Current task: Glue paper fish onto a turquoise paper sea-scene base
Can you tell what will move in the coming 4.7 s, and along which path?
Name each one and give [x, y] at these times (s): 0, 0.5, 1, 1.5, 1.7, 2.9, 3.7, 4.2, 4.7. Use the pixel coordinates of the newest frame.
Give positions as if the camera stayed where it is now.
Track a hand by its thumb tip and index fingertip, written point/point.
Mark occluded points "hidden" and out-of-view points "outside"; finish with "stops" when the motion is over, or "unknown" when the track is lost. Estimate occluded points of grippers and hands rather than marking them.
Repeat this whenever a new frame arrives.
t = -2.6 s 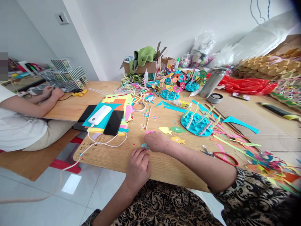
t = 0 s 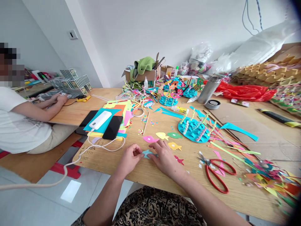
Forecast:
light blue paper fish: [146, 154] [162, 128] [165, 129] [162, 132] [157, 140] [142, 151] stops
left hand: [143, 153]/[141, 153] [165, 128]/[161, 130] [167, 129]/[164, 133] [166, 131]/[162, 135] [157, 139]/[154, 140] [158, 160]/[164, 152] [157, 159]/[167, 148] [158, 161]/[166, 151] [158, 162]/[165, 153]
right hand: [150, 154]/[149, 148] [163, 130]/[166, 135] [166, 130]/[168, 135] [165, 131]/[166, 137] [167, 129]/[165, 132] [172, 154]/[167, 155] [186, 167]/[174, 160] [190, 164]/[175, 159] [182, 161]/[177, 161]

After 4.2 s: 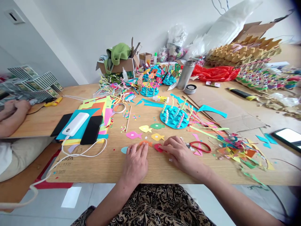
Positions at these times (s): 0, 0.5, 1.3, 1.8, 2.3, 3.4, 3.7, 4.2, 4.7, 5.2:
left hand: [143, 156]/[149, 144] [142, 157]/[149, 146] [141, 156]/[148, 148] [141, 155]/[148, 149] [136, 152]/[143, 146] [127, 146]/[133, 139] [127, 145]/[133, 139] [140, 137]/[145, 133] [145, 135]/[149, 132] [154, 130]/[158, 129]
right hand: [172, 152]/[158, 150] [165, 151]/[161, 153] [165, 148]/[159, 147] [161, 139]/[157, 140] [160, 134]/[150, 133] [150, 126]/[138, 123] [154, 132]/[145, 131] [151, 127]/[144, 128] [167, 130]/[157, 126] [161, 130]/[158, 129]

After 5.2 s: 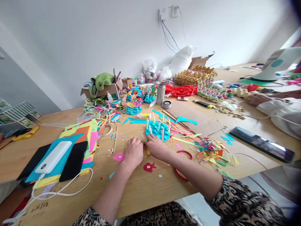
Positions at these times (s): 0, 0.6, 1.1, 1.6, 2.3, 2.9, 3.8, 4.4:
red-handled scissors: [181, 163] [181, 163] [180, 163] [178, 161] [188, 156] [191, 158] stops
right hand: [148, 146]/[145, 145] [176, 140]/[170, 137] [178, 163]/[175, 157] [179, 161]/[175, 156] [188, 156]/[185, 153] [176, 114]/[173, 113] [177, 115]/[176, 116] [168, 114]/[166, 113]

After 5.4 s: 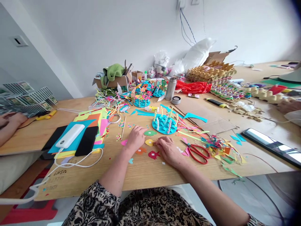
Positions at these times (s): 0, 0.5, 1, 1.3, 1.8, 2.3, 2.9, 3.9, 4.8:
left hand: [141, 134]/[149, 130] [124, 145]/[132, 139] [120, 167]/[128, 159] [120, 168]/[128, 156] [123, 158]/[128, 147] [126, 150]/[130, 145] [150, 166]/[157, 155] [150, 166]/[156, 158] [149, 167]/[155, 159]
right hand: [159, 145]/[155, 146] [163, 142]/[160, 143] [165, 143]/[162, 144] [165, 143]/[163, 145] [165, 143]/[163, 145] [166, 143]/[163, 145] [164, 144]/[161, 147] [145, 146]/[143, 147] [151, 150]/[149, 152]

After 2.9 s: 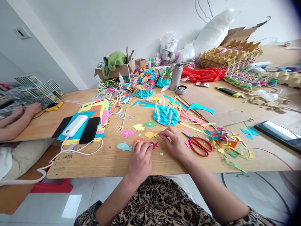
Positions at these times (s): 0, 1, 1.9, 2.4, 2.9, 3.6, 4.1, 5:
right hand: [162, 135]/[159, 138] [144, 137]/[142, 138] [149, 141]/[147, 143] [175, 144]/[170, 146] [181, 157]/[172, 154] [182, 151]/[175, 148] [157, 140]/[157, 143] [163, 141]/[162, 145]

